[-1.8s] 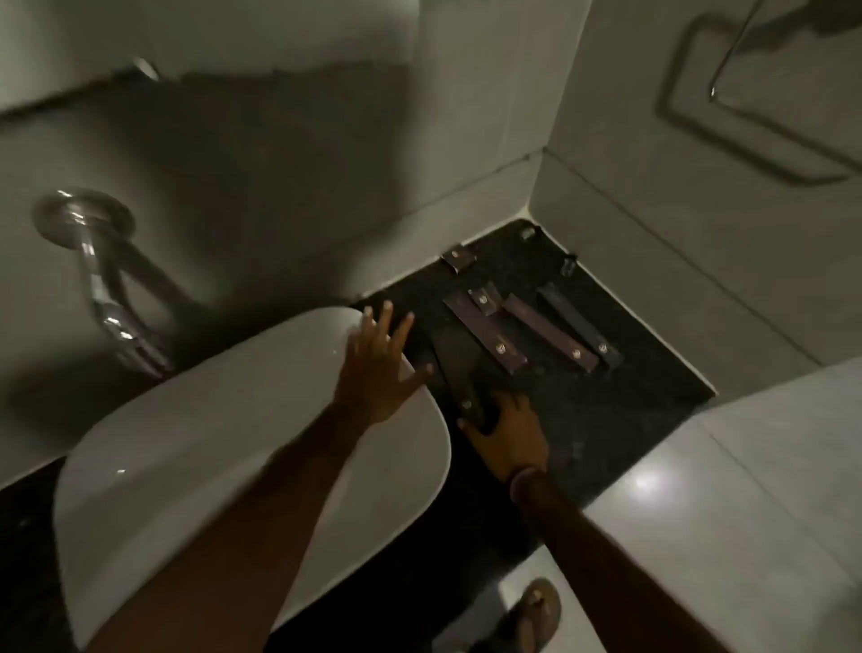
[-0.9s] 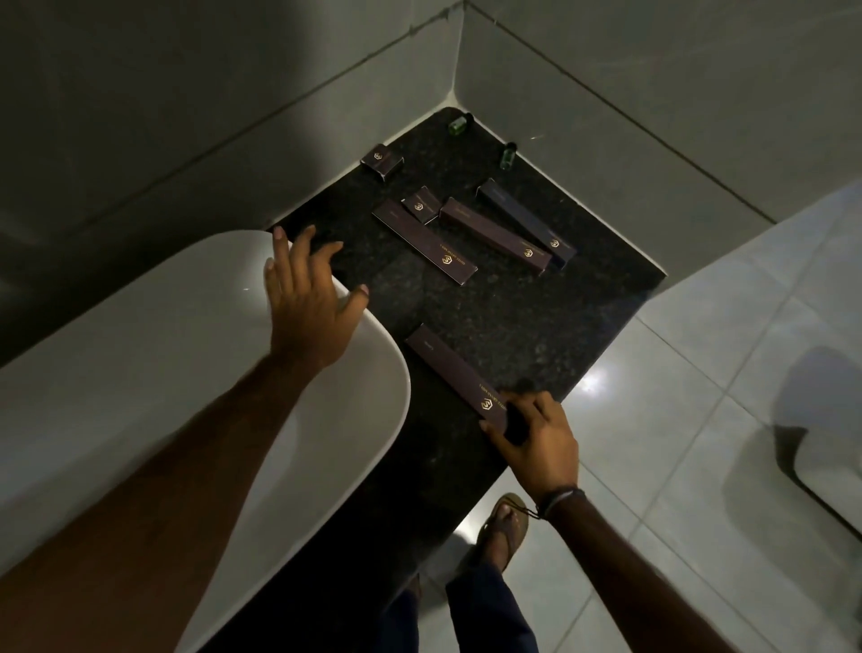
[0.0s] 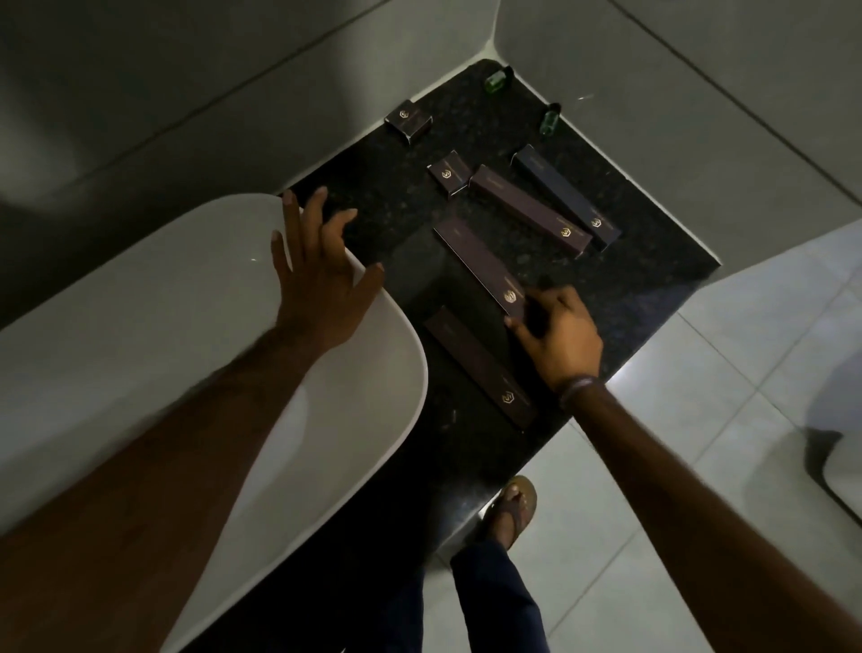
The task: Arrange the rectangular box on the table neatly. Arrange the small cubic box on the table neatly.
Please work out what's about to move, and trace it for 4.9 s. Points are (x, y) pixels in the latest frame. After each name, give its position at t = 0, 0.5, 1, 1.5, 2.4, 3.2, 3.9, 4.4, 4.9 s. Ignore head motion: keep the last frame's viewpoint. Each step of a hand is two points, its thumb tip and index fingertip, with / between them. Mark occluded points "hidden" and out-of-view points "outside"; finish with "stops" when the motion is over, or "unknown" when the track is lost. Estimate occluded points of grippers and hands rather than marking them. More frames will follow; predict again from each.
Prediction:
long brown box: (483, 268) (506, 327) stops
narrow long mauve box: (531, 210) (531, 210) (531, 210) (527, 211) (553, 290) (555, 298) stops
long dark blue box: (566, 195) (566, 195) (566, 195) (566, 195) (566, 195) (584, 259) (553, 253) stops
small brown cubic box: (450, 172) (450, 172) (450, 172) (450, 172) (450, 172) (450, 172) (450, 172) (442, 173) (402, 270)
right hand: (510, 320)/(528, 293) (538, 383)/(552, 353) (556, 334)/(602, 299) (561, 258)/(567, 231) (585, 329)/(623, 284) (620, 312)/(632, 293) (563, 224)/(583, 199) (435, 181)/(480, 162) (413, 287)/(396, 259)

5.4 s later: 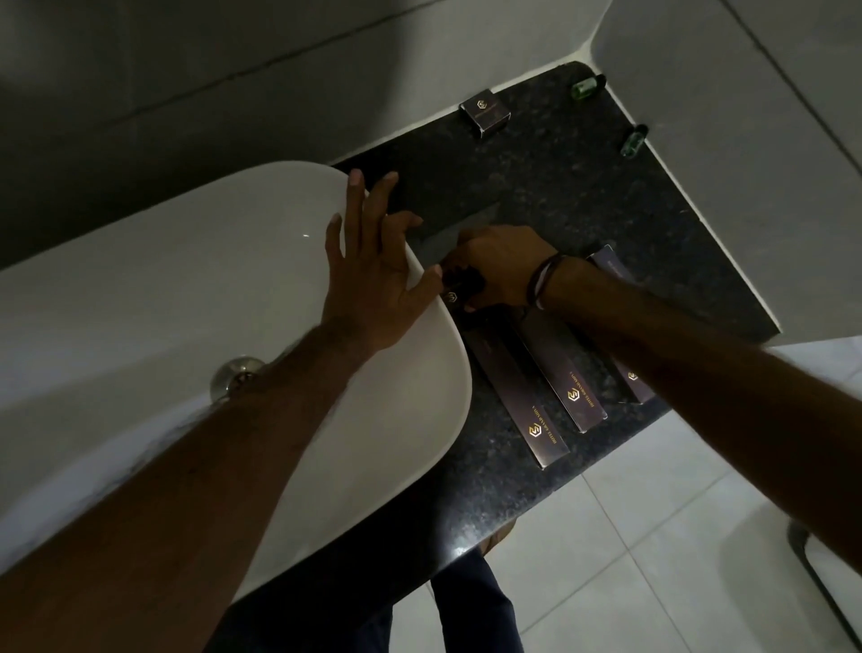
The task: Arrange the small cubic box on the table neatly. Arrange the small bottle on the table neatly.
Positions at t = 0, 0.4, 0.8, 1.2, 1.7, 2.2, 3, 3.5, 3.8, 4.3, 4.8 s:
small brown cubic box: (485, 112) (485, 112) (484, 109) (485, 154) (494, 246) (499, 250) (497, 263) stops
small green bottle: (634, 140) (634, 140) (634, 140) (634, 140) (634, 140) (634, 140) (634, 140) (640, 134) (638, 129) (576, 187) (551, 237)
right hand: (464, 308)/(444, 268) (470, 291)/(457, 230) (473, 121)/(514, 103) (475, 168)/(515, 142) (506, 260)/(495, 224) (500, 265)/(500, 226) (529, 236)/(513, 187) (623, 144)/(681, 127) (623, 138)/(679, 121) (559, 208)/(573, 190) (545, 257)/(549, 223)

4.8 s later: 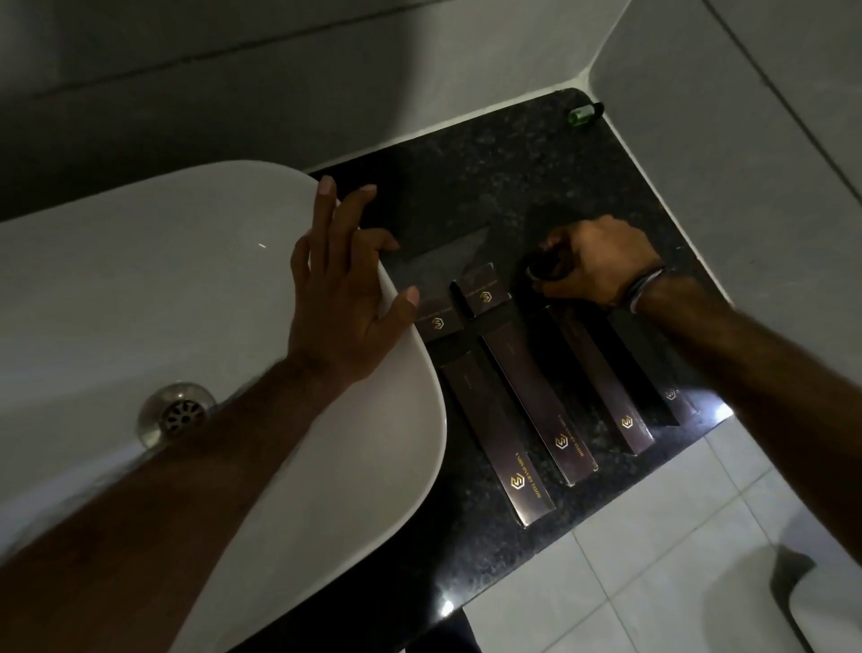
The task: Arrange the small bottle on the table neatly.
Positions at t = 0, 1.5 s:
small green bottle: (585, 113) (580, 234)
right hand: (536, 286)/(541, 251) (561, 248)/(570, 202)

